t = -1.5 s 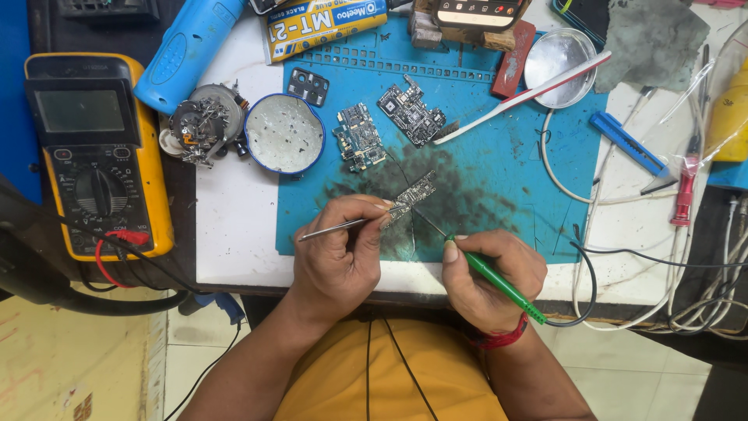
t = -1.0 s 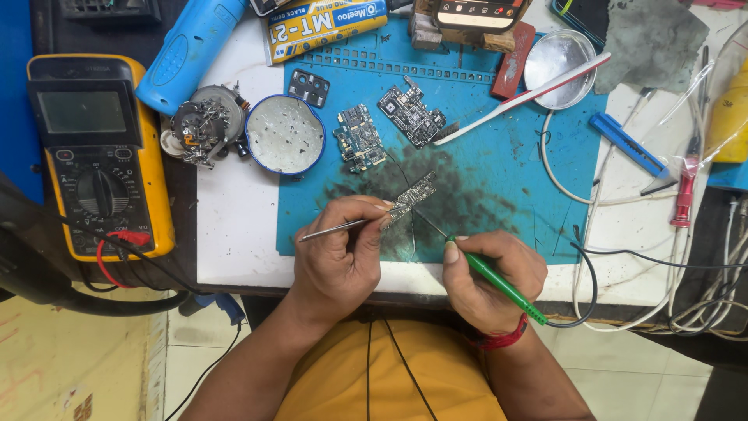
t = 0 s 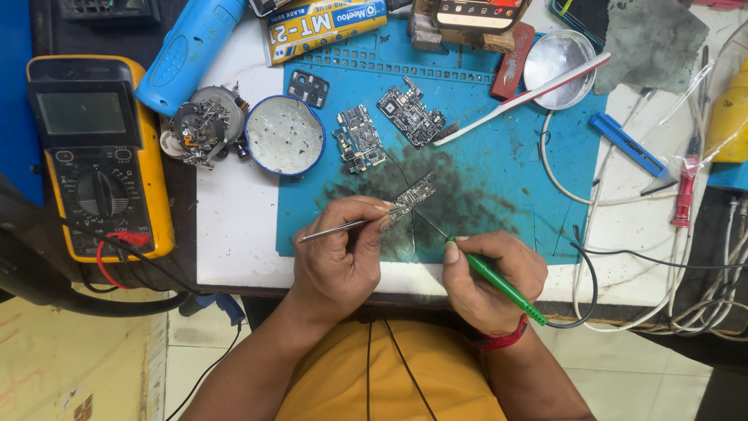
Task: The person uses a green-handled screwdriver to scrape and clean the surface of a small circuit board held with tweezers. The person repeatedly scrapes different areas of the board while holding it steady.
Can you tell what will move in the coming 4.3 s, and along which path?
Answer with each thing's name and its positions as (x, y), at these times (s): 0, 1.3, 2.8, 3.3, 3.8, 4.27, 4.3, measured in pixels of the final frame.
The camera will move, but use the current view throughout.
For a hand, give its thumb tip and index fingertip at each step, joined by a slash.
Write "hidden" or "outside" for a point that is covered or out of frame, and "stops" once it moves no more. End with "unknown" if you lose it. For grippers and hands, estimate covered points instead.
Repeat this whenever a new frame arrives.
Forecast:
long narrow circuit board: (408, 200) (408, 199) (408, 215) (411, 207) stops
right hand: (453, 243)/(464, 244) (453, 244)/(464, 244) (461, 243)/(474, 235) (465, 258)/(477, 249) (458, 250)/(469, 245) stops

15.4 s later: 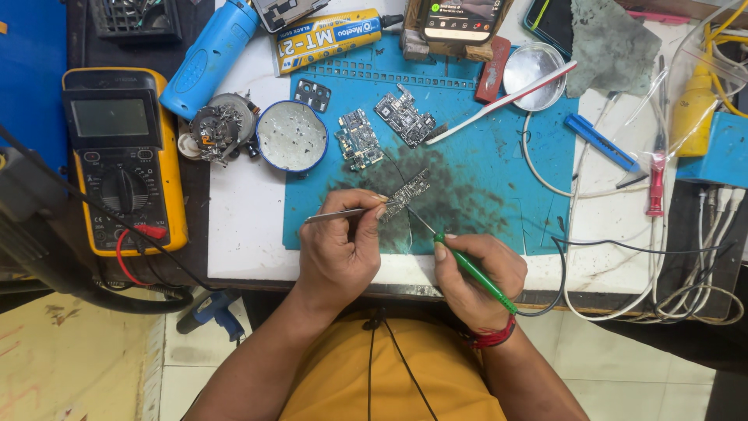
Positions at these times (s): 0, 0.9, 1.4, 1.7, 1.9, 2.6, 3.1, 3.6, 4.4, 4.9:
green-handled screwdriver-like tool with cord: (463, 261) (467, 261) (464, 261) (464, 260) (463, 257) (464, 260) (464, 263) (458, 260) (471, 254) (429, 227)
metal tweezers: (348, 212) hidden hidden hidden hidden (308, 272) (340, 231) (346, 230) (329, 221) (347, 227)
left hand: (380, 206)/(373, 199) outside unknown
right hand: (441, 244)/(452, 239) (446, 243)/(457, 237) (444, 244)/(454, 236) (445, 244)/(453, 238) (444, 243)/(455, 237) (444, 245)/(454, 238) (442, 244)/(453, 240) (433, 239)/(445, 239) (446, 229)/(449, 217) (421, 224)/(411, 202)

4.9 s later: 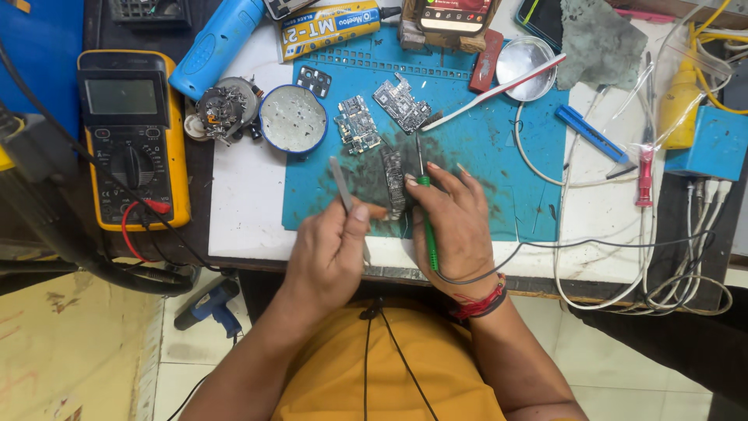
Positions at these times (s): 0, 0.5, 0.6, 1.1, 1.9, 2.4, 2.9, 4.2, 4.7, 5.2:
green-handled screwdriver-like tool with cord: (428, 210) (433, 210) (434, 211) (471, 207) (518, 119) (465, 239) (463, 240) (457, 239) (453, 252) (448, 286)
metal tweezers: (348, 208) (322, 223) (318, 239) (323, 189) (338, 198) (339, 200) (346, 198) (345, 198) (343, 212) (325, 276)
long narrow circuit board: (395, 184) (391, 184) (391, 183) (392, 186) (385, 179) (386, 175) (384, 167) (375, 142) (379, 175) (366, 281)
left hand: (362, 205)/(379, 210) (349, 213)/(355, 204) (351, 220)/(351, 202) (365, 184)/(364, 172) (375, 188)/(373, 176) (377, 190)/(375, 179) (380, 189)/(377, 184) (380, 189)/(375, 184) (373, 205)/(373, 202) (348, 270)/(349, 263)
right hand: (420, 208)/(411, 185) (399, 217)/(415, 186) (402, 214)/(414, 182) (467, 204)/(472, 186) (506, 106)/(515, 104) (453, 223)/(463, 218) (445, 221)/(456, 218) (439, 220)/(451, 221) (434, 232)/(443, 235) (432, 271)/(435, 267)

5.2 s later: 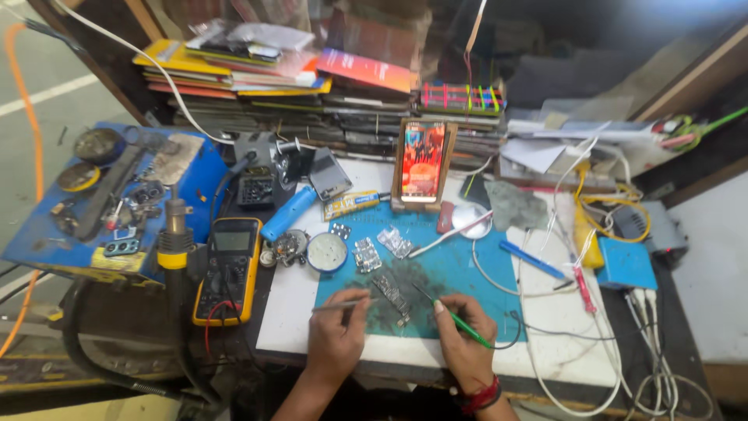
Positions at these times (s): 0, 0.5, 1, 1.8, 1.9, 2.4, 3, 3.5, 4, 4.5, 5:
green-handled screwdriver-like tool with cord: (455, 318) (475, 333) (473, 314) (469, 305) (469, 305) (487, 288) (480, 290) stops
metal tweezers: (344, 305) (305, 308) (294, 234) (286, 217) (283, 221) (355, 261) (365, 265) stops
long narrow circuit board: (392, 297) (392, 297) (392, 297) (392, 297) (392, 297) (392, 297) (420, 254) (418, 250) stops
left hand: (365, 301)/(365, 294) (333, 300)/(329, 286) (325, 223)/(320, 208) (322, 204)/(318, 187) (320, 205)/(317, 190) (391, 255)/(390, 248) (399, 254)/(398, 249) (396, 252)/(394, 246) stops
right hand: (440, 304)/(443, 301) (457, 313)/(460, 316) (455, 297)/(460, 290) (453, 285)/(457, 279) (453, 286)/(458, 280) (467, 277)/(475, 267) (459, 274)/(469, 271) stops

